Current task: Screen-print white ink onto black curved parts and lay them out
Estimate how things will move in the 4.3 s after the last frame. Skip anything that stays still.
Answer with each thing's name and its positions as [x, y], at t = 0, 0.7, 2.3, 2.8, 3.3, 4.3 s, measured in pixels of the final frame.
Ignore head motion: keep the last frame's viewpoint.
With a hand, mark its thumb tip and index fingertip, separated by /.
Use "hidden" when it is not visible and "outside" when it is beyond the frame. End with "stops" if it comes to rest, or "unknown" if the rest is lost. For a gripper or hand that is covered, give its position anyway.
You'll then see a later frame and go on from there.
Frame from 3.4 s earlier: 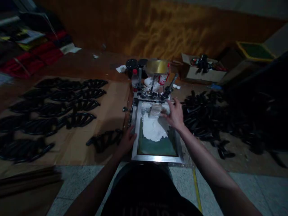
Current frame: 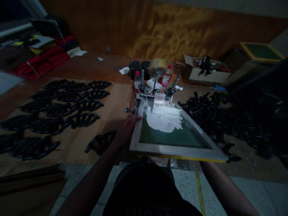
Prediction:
aluminium screen-printing frame: [169, 130] [180, 104] stops
ink-covered squeegee: [159, 101] [156, 137] hidden [162, 90] stops
bunch of black curved parts: [102, 142] [102, 142] [102, 142] [95, 144] [92, 139] [87, 139]
left hand: [135, 117]/[140, 119] [139, 134]/[137, 128] [126, 138]/[131, 139] [95, 158]/[97, 155] [89, 145]/[88, 148] [102, 146]/[98, 137]
right hand: [181, 121]/[177, 120] [162, 139]/[157, 138] [130, 141]/[130, 141] [108, 143]/[112, 141] [107, 143]/[109, 142] [111, 142]/[111, 142]

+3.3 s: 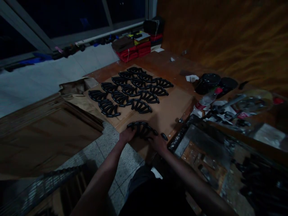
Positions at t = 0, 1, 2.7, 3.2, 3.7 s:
aluminium screen-printing frame: outside outside outside outside [226, 186]
black curved part: hidden hidden [245, 203] [208, 165] hidden
left hand: [135, 129]/[132, 131] [143, 137]/[143, 128] [176, 137]/[175, 129] [227, 130]/[217, 126] [198, 156]/[194, 150]
right hand: [150, 139]/[150, 138] [153, 141]/[152, 141] [235, 203]/[231, 194] [214, 174]/[207, 166] [264, 183]/[260, 176]

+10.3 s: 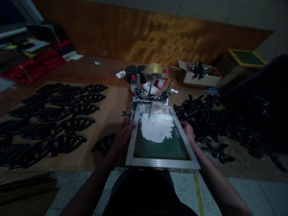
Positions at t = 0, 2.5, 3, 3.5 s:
aluminium screen-printing frame: [159, 134] [176, 110] [176, 110] [157, 136]
bunch of black curved parts: [104, 144] hidden [91, 151] [91, 151]
right hand: [176, 122]/[173, 122] [187, 122]/[183, 119] [163, 132]/[159, 127] unknown

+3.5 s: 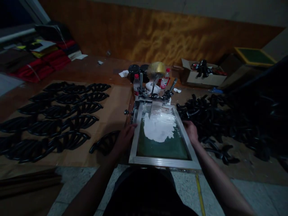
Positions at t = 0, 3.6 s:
bunch of black curved parts: [105, 142] [101, 130]
left hand: [133, 127]/[136, 125] [106, 137]/[102, 131]

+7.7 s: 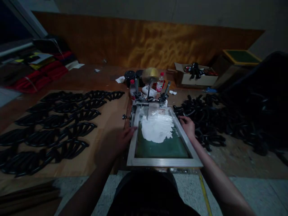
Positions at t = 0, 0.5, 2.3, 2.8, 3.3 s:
aluminium screen-printing frame: [160, 135] [155, 136] [155, 136] [179, 111] [162, 135]
ink-covered squeegee: [153, 110] [150, 133] [154, 96] stops
black curved part: hidden hidden [184, 132] [154, 131] hidden
left hand: [133, 129]/[136, 127] [137, 137]/[136, 130] [118, 136]/[117, 134] [126, 109]/[131, 109] [131, 127]/[137, 126]
right hand: [176, 119]/[174, 115] [156, 135]/[153, 135] [184, 135]/[182, 131] [160, 129]/[159, 128] unknown

